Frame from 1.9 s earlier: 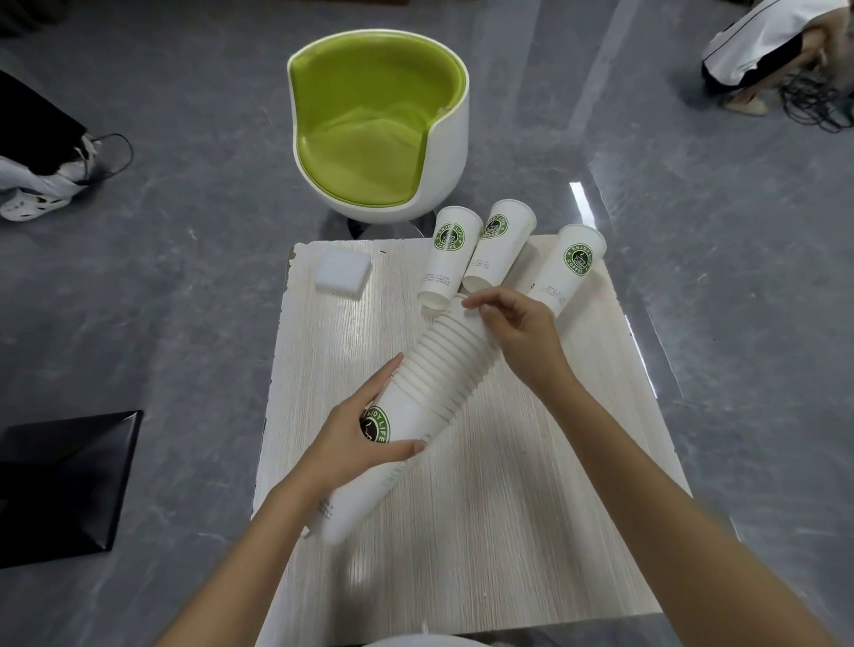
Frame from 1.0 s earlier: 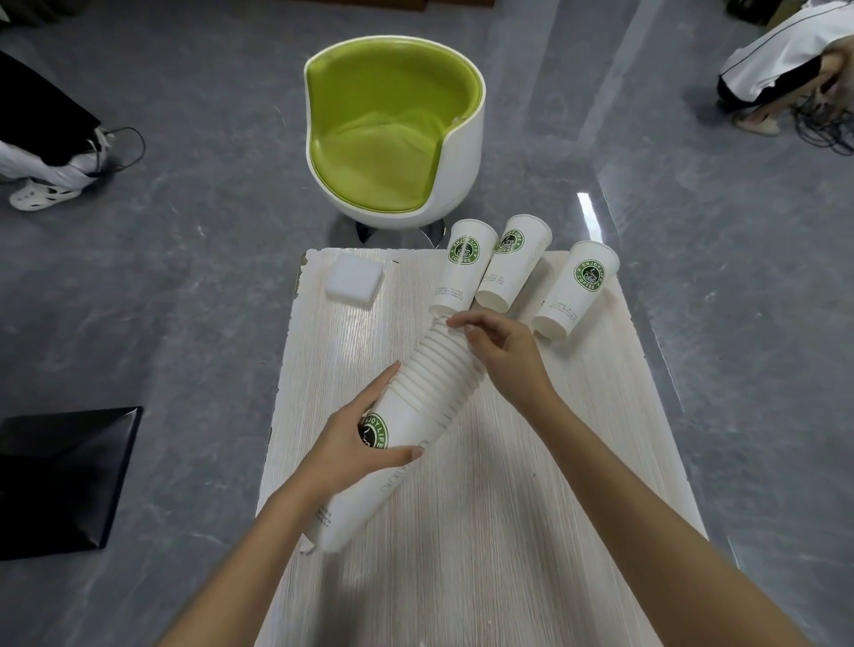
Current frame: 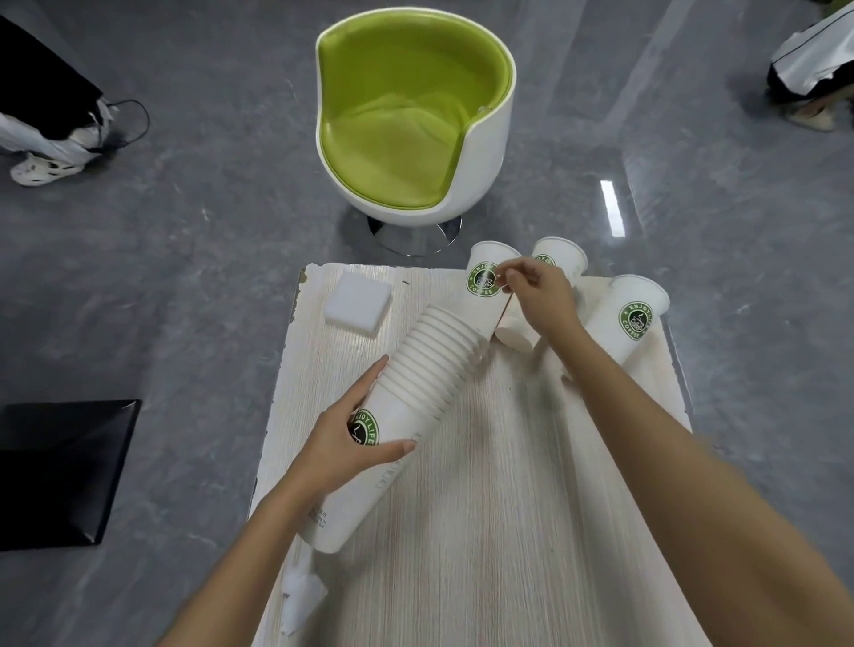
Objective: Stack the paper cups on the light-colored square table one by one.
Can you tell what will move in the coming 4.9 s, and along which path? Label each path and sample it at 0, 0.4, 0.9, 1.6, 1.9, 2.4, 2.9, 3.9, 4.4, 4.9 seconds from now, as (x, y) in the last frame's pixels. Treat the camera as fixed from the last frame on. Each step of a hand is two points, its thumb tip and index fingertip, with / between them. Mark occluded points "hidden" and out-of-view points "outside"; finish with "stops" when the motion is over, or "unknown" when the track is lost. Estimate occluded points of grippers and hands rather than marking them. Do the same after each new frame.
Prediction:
stack of white paper cups: (392, 427) (384, 407) (379, 401) (364, 408) (357, 423) (354, 461) (368, 478) (372, 501) (409, 483) (451, 453)
white paper cup with green logo: (482, 289) (482, 289) (480, 299) (465, 308) (477, 298) (484, 287) (454, 342) hidden hidden hidden
left hand: (411, 446)/(387, 358) (403, 424)/(377, 339) (397, 419)/(371, 337) (381, 426)/(355, 345) (375, 444)/(348, 357) (374, 484)/(349, 387) (388, 505)/(363, 399) (392, 534)/(371, 421) (427, 515)/(407, 406) (463, 482)/(444, 382)
right hand: (514, 277)/(495, 275) (510, 244)/(494, 245) (491, 246)/(478, 245) (486, 246)/(463, 251) (505, 235)/(480, 239) (538, 226)/(511, 223) (485, 301)/(460, 302) (460, 366)/(437, 367) (504, 349)/(485, 349) (573, 317)/(553, 317)

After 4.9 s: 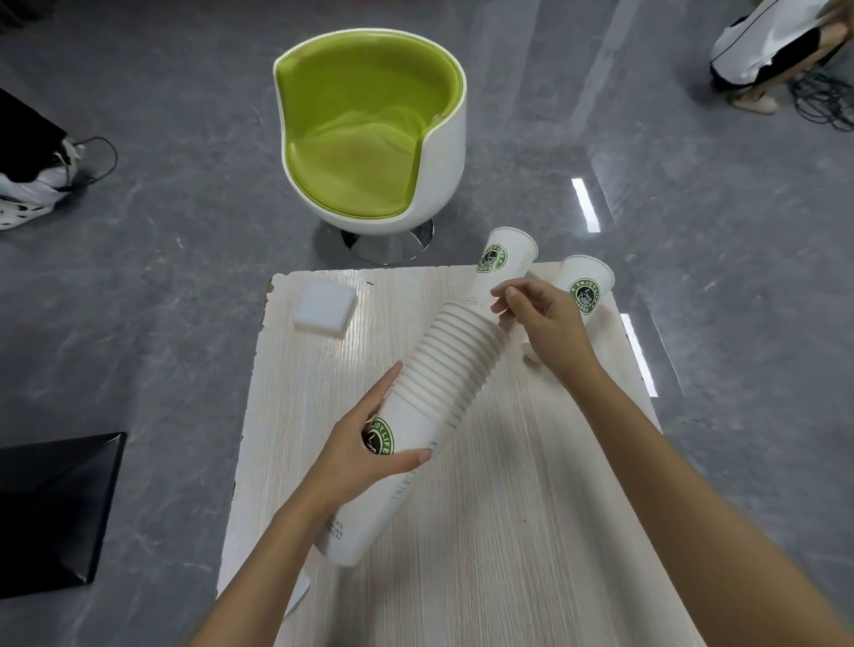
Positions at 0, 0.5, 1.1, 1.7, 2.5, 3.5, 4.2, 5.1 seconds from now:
stack of white paper cups: (411, 431) (411, 394) (399, 384) (392, 397) (374, 436) (374, 460) (351, 491) (404, 482)
white paper cup with green logo: (499, 267) (499, 267) (495, 275) (494, 286) (497, 270) hidden hidden hidden
left hand: (424, 457)/(400, 366) (424, 416)/(400, 334) (414, 405)/(388, 329) (407, 417)/(383, 339) (392, 463)/(367, 371) (390, 497)/(367, 395) (368, 527)/(349, 417) (416, 518)/(398, 412)
right hand: (512, 293)/(494, 296) (526, 249)/(510, 252) (513, 237)/(503, 236) (522, 241)/(504, 242) (553, 225)/(533, 216) (459, 319)/(445, 323) (434, 355)/(419, 366) (569, 333)/(545, 336)

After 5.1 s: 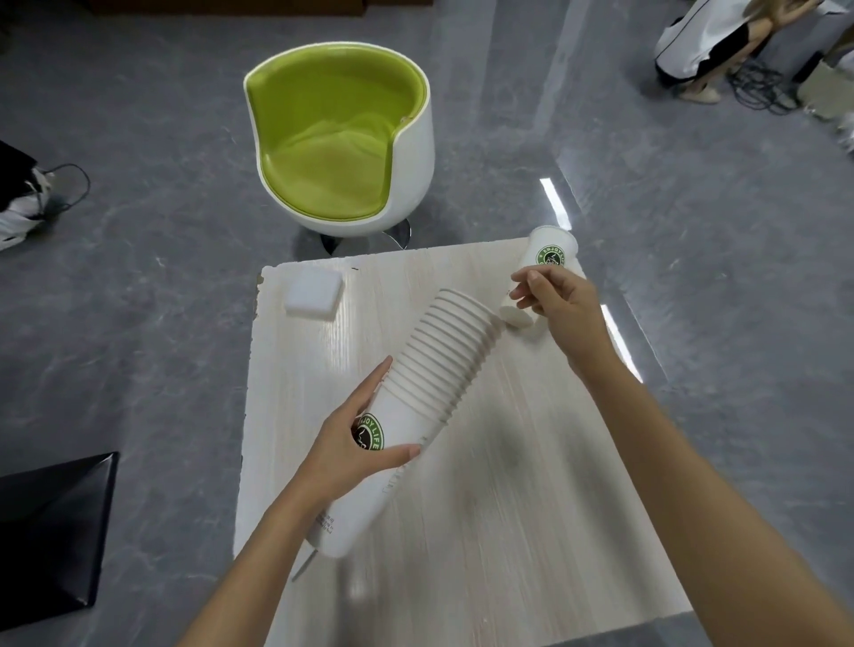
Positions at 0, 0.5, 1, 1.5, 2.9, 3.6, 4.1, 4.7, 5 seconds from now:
stack of white paper cups: (402, 420) (466, 378) (462, 359) (460, 356) (428, 392) (396, 411) (381, 412) (380, 399) (378, 392)
white paper cup with green logo: (542, 267) (542, 267) (542, 267) (537, 273) (493, 261) hidden hidden hidden hidden
left hand: (415, 451)/(391, 361) (480, 402)/(448, 325) (475, 383)/(444, 312) (474, 377)/(442, 310) (446, 416)/(412, 336) (419, 442)/(380, 355) (403, 442)/(363, 353) (399, 434)/(356, 346) (398, 425)/(353, 338)
right hand: (534, 277)/(514, 281) (586, 245)/(570, 249) (577, 221)/(564, 222) (558, 231)/(547, 230) (513, 229)/(496, 229) (451, 275)/(441, 276) (435, 273)/(425, 276) (439, 249)/(424, 248) (439, 246)/(424, 240)

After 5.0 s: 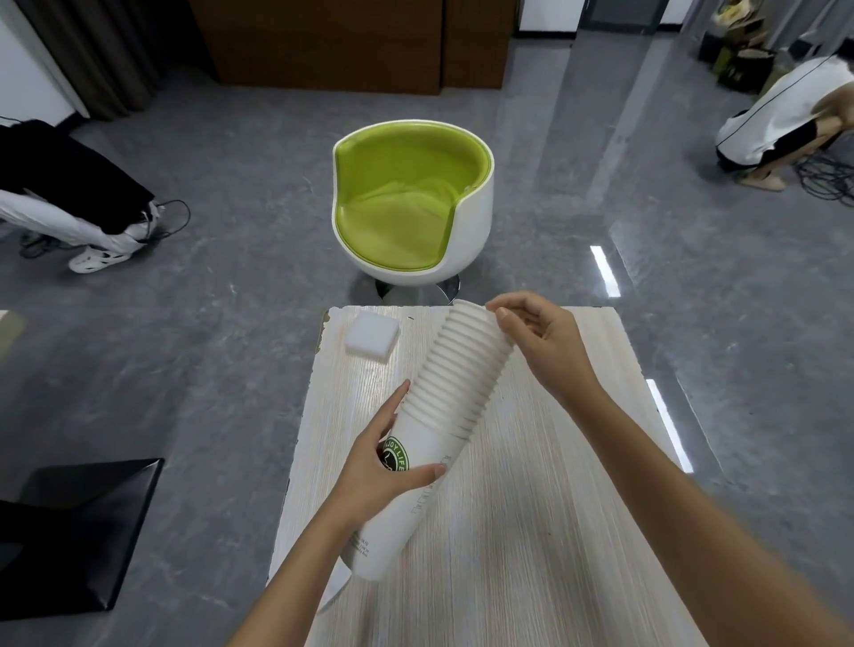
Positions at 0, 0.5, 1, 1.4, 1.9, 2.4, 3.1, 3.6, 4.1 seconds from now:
stack of white paper cups: (428, 438) (423, 421) (420, 397) (418, 378) (429, 338) (433, 315) (435, 294) stops
left hand: (444, 471)/(411, 384) (441, 453)/(404, 369) (440, 431)/(400, 356) (437, 404)/(397, 337) (446, 362)/(412, 307) (443, 342)/(414, 290) (435, 325)/(410, 280) stops
right hand: (501, 312)/(488, 306) (510, 321)/(513, 301) (428, 392)/(456, 329) (409, 386)/(451, 312) (423, 350)/(459, 284) (426, 332)/(456, 268) (424, 320)/(456, 261) stops

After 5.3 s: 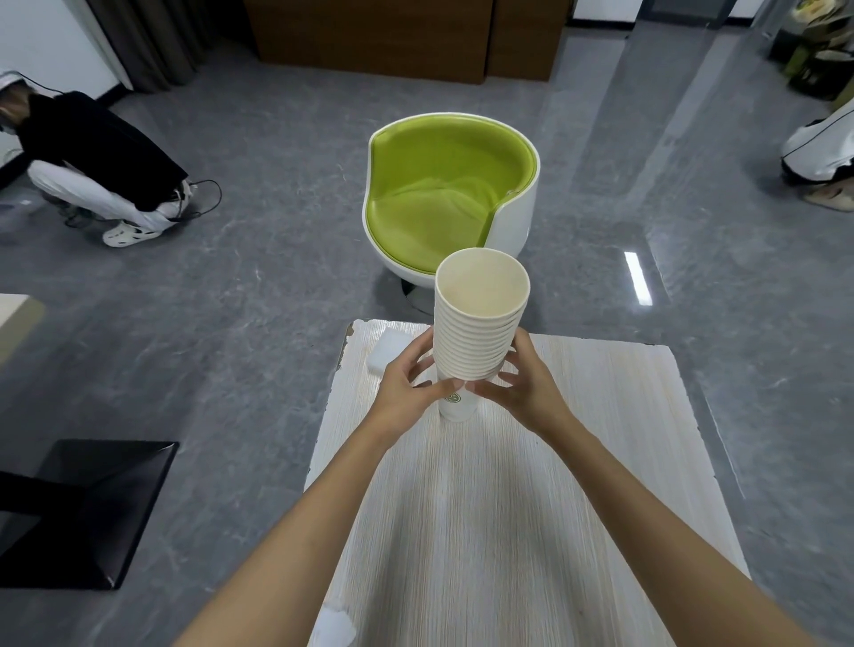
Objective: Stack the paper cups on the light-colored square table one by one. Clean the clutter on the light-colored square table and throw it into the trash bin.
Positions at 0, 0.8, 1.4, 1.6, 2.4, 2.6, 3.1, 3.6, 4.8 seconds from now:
white foam block: (390, 351) (390, 351) (390, 351) (390, 351) (400, 356) (400, 356) (397, 366) (382, 397) (205, 639)
left hand: (464, 377)/(442, 326) (446, 377)/(437, 340) (390, 398)/(397, 383) (381, 391)/(388, 379) (403, 361)/(385, 339) (410, 363)/(377, 334) (402, 368)/(379, 352) (385, 399)/(370, 395) (208, 637)/(191, 641)
right hand: (461, 379)/(491, 318) (474, 385)/(501, 338) (470, 471)/(470, 440) (440, 512)/(433, 473) (436, 497)/(429, 461) (437, 496)/(429, 460) (435, 495)/(429, 462) (436, 494)/(430, 457) (327, 636)/(321, 612)

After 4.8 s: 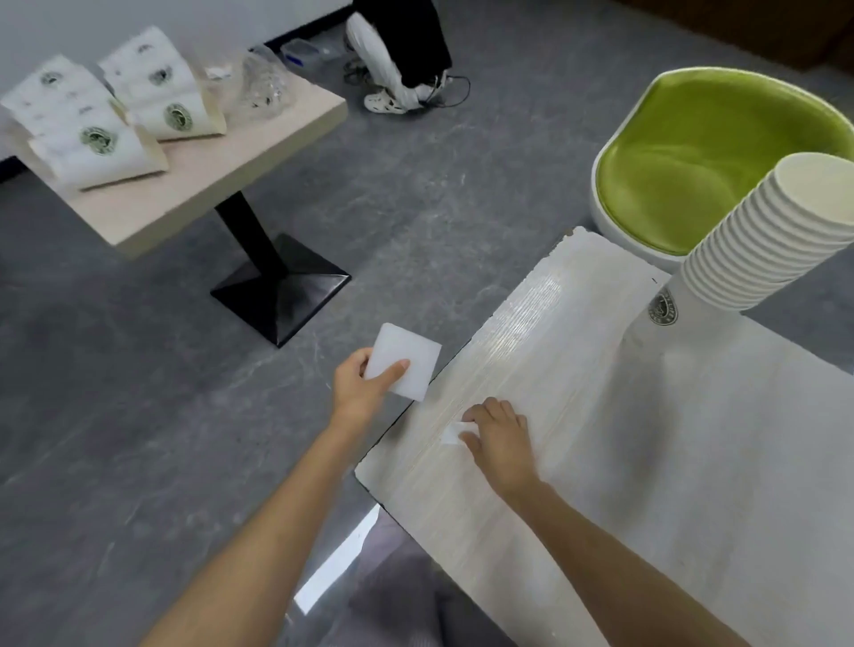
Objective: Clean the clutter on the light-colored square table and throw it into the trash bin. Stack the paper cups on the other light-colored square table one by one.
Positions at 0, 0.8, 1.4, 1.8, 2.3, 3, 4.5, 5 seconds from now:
white foam block: (403, 362) (141, 510) outside hidden hidden outside outside outside
crumpled white paper scrap: (460, 432) (281, 442) outside outside outside outside hidden hidden
left hand: (406, 361)/(392, 359) (167, 491)/(154, 495) outside outside unknown
right hand: (463, 425)/(462, 410) (269, 450)/(272, 451) outside outside outside outside outside unknown

